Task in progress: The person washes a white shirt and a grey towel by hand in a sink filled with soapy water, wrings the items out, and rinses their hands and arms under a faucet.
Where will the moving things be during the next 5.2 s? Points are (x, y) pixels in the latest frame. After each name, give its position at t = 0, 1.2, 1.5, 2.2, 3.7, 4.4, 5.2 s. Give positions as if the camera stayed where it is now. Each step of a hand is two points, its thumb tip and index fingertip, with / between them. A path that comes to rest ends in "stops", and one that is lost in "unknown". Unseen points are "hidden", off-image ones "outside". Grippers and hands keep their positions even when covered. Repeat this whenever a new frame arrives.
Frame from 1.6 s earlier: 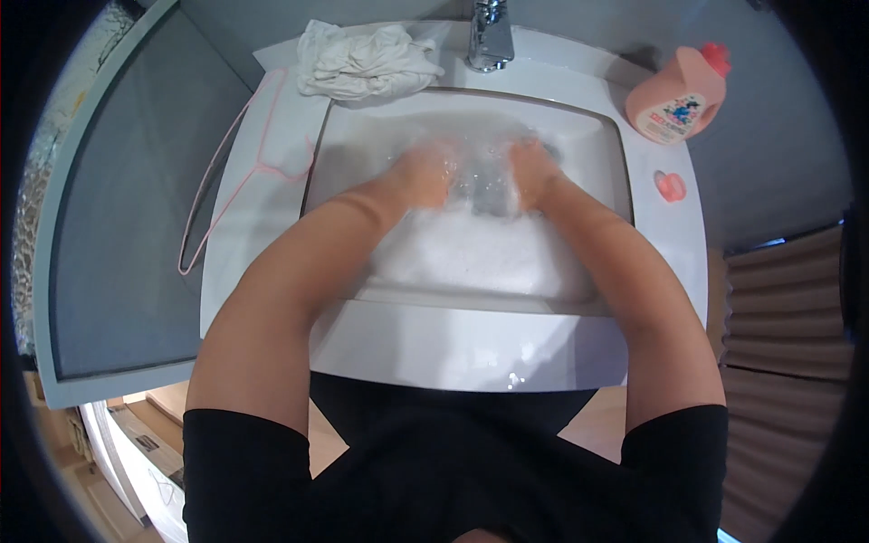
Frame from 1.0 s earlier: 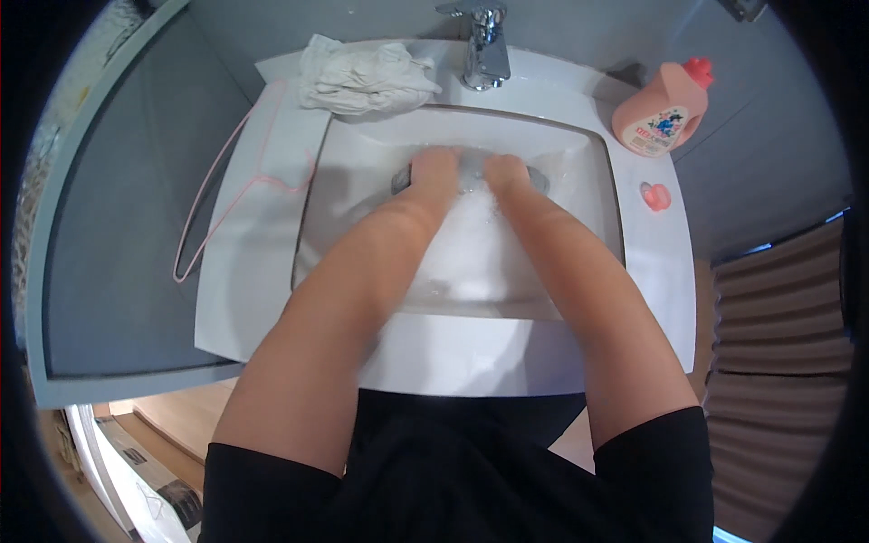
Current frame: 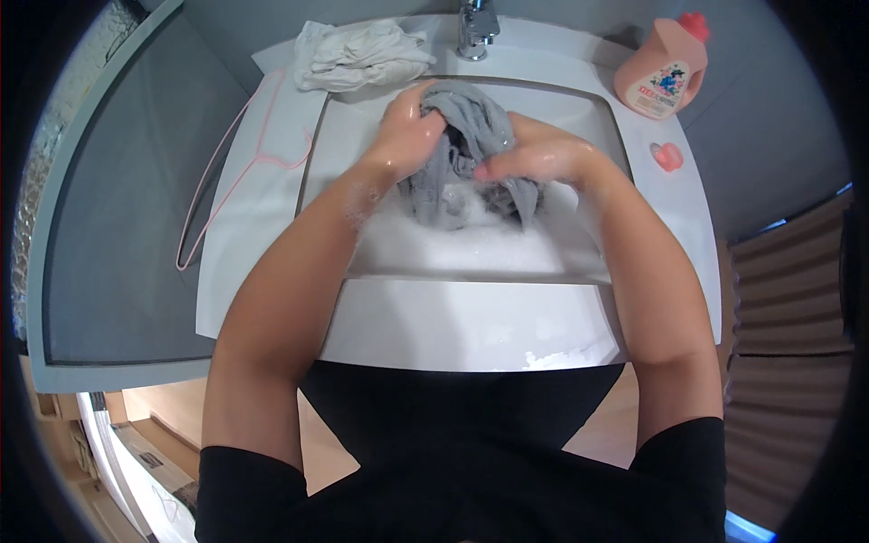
grey towel: (468, 143) (516, 98) (476, 115) (446, 119) (471, 166) (466, 155) (461, 151)
left hand: (451, 111)/(451, 90) (493, 146)/(487, 122) (449, 129)/(456, 108) (416, 79)/(408, 45) (491, 128)/(492, 107) (466, 103)/(458, 99) (448, 95)/(442, 100)
right hand: (483, 169)/(468, 140) (594, 31)/(584, 55) (522, 90)/(508, 100) (435, 186)/(429, 103) (451, 211)/(446, 177) (442, 192)/(446, 159) (447, 189)/(455, 170)

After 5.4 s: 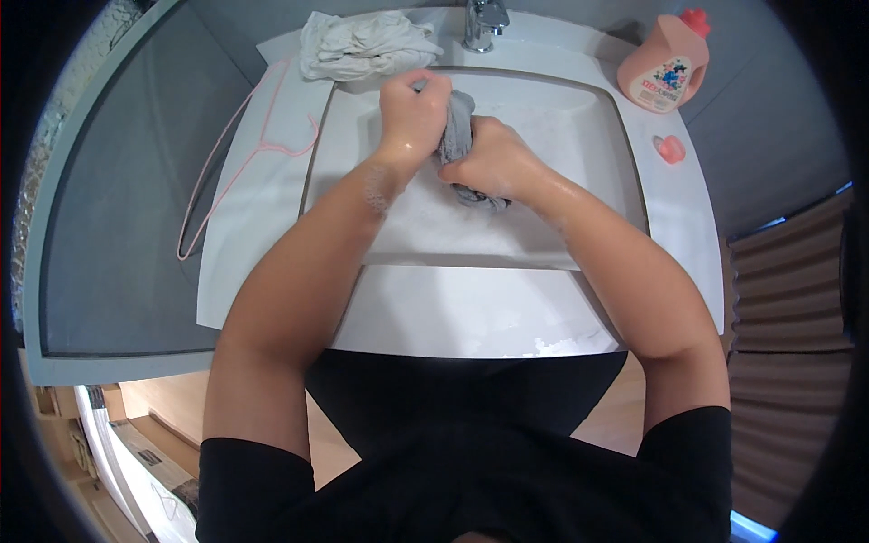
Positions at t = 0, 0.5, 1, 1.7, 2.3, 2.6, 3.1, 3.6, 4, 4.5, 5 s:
grey towel: (459, 136) (472, 113) (467, 116) (463, 131) (458, 126) (462, 128) (466, 122) (459, 125) (456, 131) (449, 111) (470, 116)
left hand: (445, 84)/(444, 94) (369, 53)/(405, 54) (365, 44)/(476, 28) (457, 79)/(458, 80) (449, 83)/(449, 84) (447, 66)/(452, 81) (388, 45)/(502, 28) (455, 65)/(457, 72) (466, 93)/(453, 81) (448, 77)/(433, 67) (415, 46)/(473, 60)
right hand: (448, 179)/(462, 153) (464, 143)/(439, 134) (507, 108)/(441, 135) (436, 163)/(438, 161) (437, 161)/(453, 150) (438, 155)/(455, 136) (501, 83)/(447, 158) (436, 130)/(429, 152) (429, 164)/(430, 160) (442, 155)/(469, 120) (453, 120)/(448, 146)

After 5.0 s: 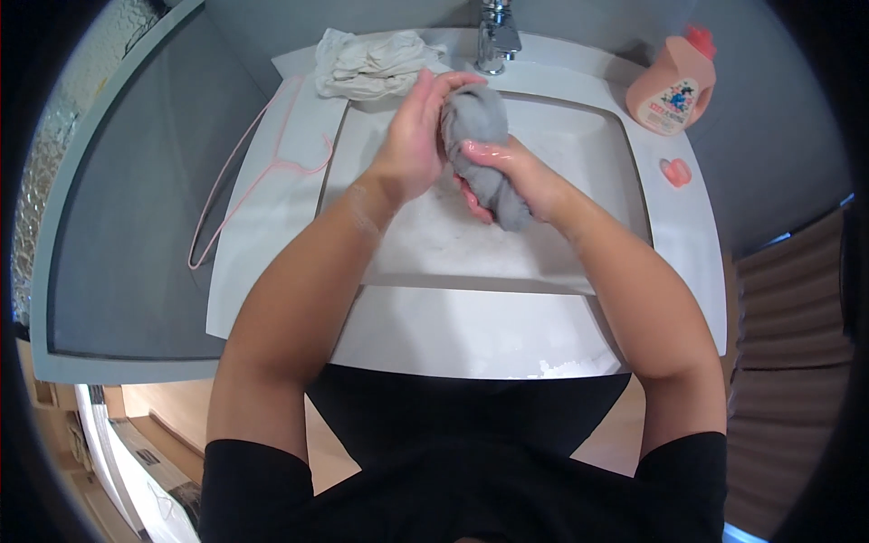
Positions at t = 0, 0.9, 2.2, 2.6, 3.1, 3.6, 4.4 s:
grey towel: (479, 140) (467, 164) (496, 177) (453, 144) (433, 129) (448, 107) (421, 70)
left hand: (426, 69)/(483, 83) (453, 67)/(459, 95) (521, 66)/(505, 80) (426, 52)/(439, 81) (370, 79)/(403, 90) (375, 65)/(431, 54) (455, 74)/(444, 63)
right hand: (463, 144)/(457, 168) (448, 144)/(437, 163) (476, 140)/(488, 141) (440, 193)/(437, 174) (453, 164)/(468, 130) (479, 143)/(483, 129) (453, 149)/(472, 93)

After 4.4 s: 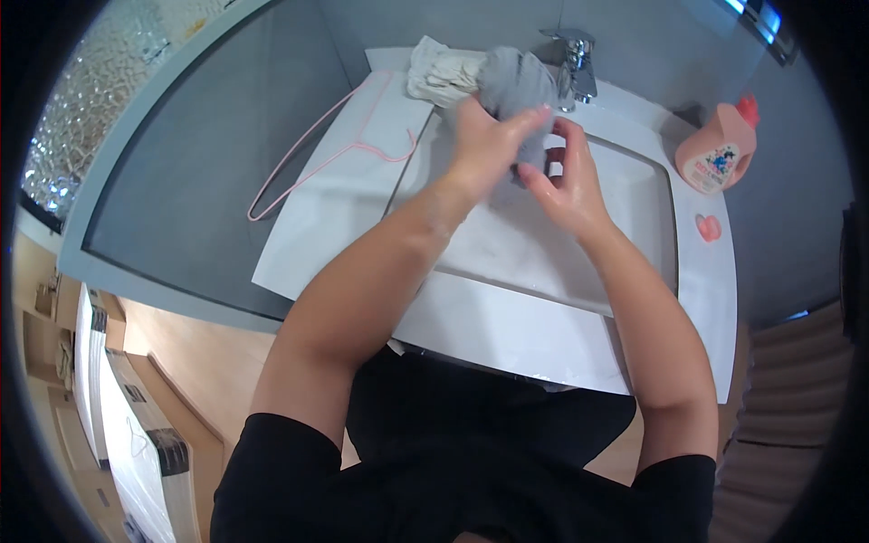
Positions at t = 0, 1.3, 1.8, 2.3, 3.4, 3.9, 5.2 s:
grey towel: (516, 95) (379, 92) stops
left hand: (543, 105)/(532, 93) (503, 224)/(520, 203) (500, 236)/(508, 221) (497, 228)/(501, 217) (493, 218)/(520, 185) (493, 209)/(519, 176) (521, 150)/(521, 136)
right hand: (525, 169)/(549, 124) (561, 210)/(551, 202) (560, 219)/(545, 204) (552, 219)/(547, 204) (564, 207)/(557, 189) (562, 198)/(556, 182) (465, 251)/(451, 206)

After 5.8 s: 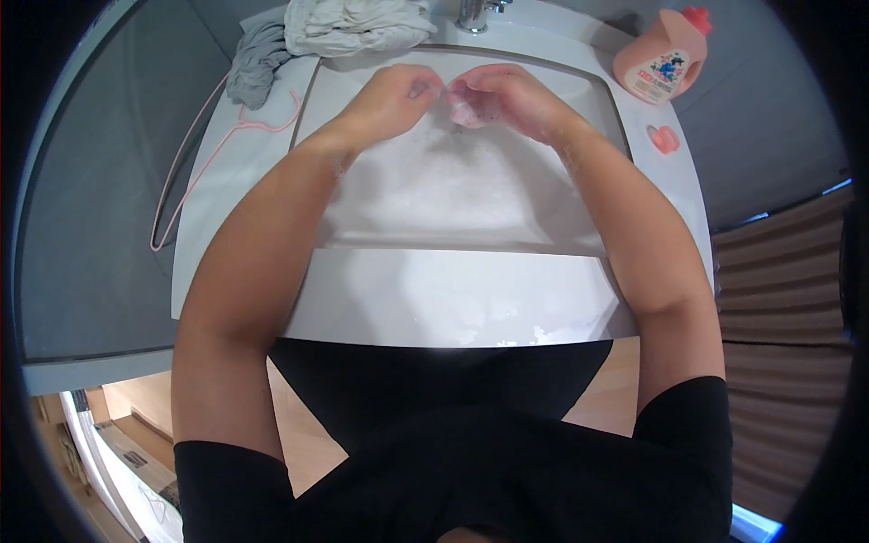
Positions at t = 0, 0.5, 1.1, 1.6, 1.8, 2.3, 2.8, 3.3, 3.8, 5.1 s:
left hand: (436, 92)/(437, 89) (432, 164)/(457, 129) (391, 141)/(378, 135) (456, 169)/(455, 179) (442, 148)/(444, 150) (438, 123)/(434, 127) (441, 143)/(445, 142) (423, 118)/(423, 104) (446, 169)/(448, 175) (424, 90)/(434, 88)
right hand: (470, 80)/(449, 91) (477, 129)/(462, 111) (549, 136)/(549, 138) (464, 163)/(464, 171) (474, 151)/(477, 158) (502, 99)/(508, 102) (464, 143)/(462, 149) (511, 100)/(511, 98) (465, 182)/(465, 186) (514, 75)/(503, 68)

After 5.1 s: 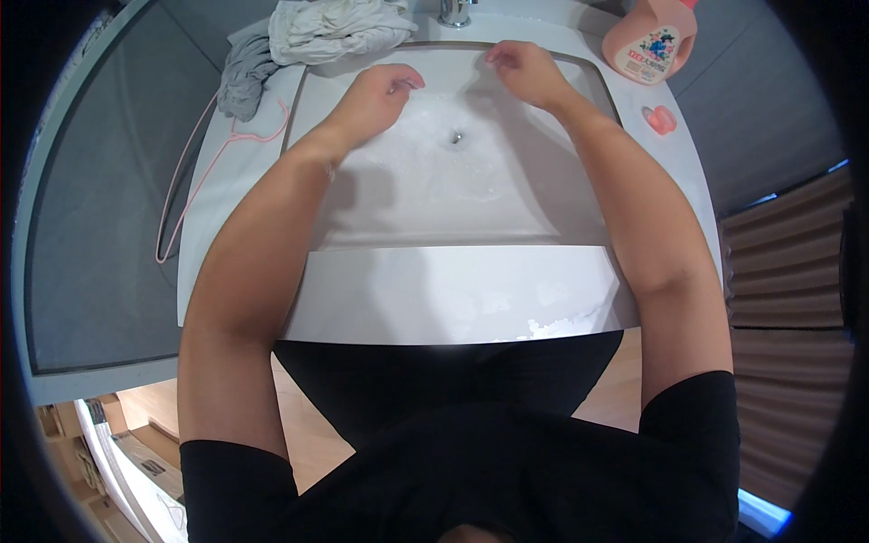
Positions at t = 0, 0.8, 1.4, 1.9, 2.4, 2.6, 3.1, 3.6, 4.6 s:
left hand: (410, 90)/(420, 87) (430, 116)/(435, 114) (429, 122)/(432, 121) (430, 122)/(435, 120) (429, 125)/(430, 126) (428, 126)/(424, 130) (420, 127)/(419, 129) stops
right hand: (500, 67)/(489, 61) (448, 62)/(484, 61) outside outside (435, 80)/(444, 80) (450, 90)/(451, 82) (428, 112)/(423, 92) (430, 101)/(428, 85) (447, 38)/(422, 64)

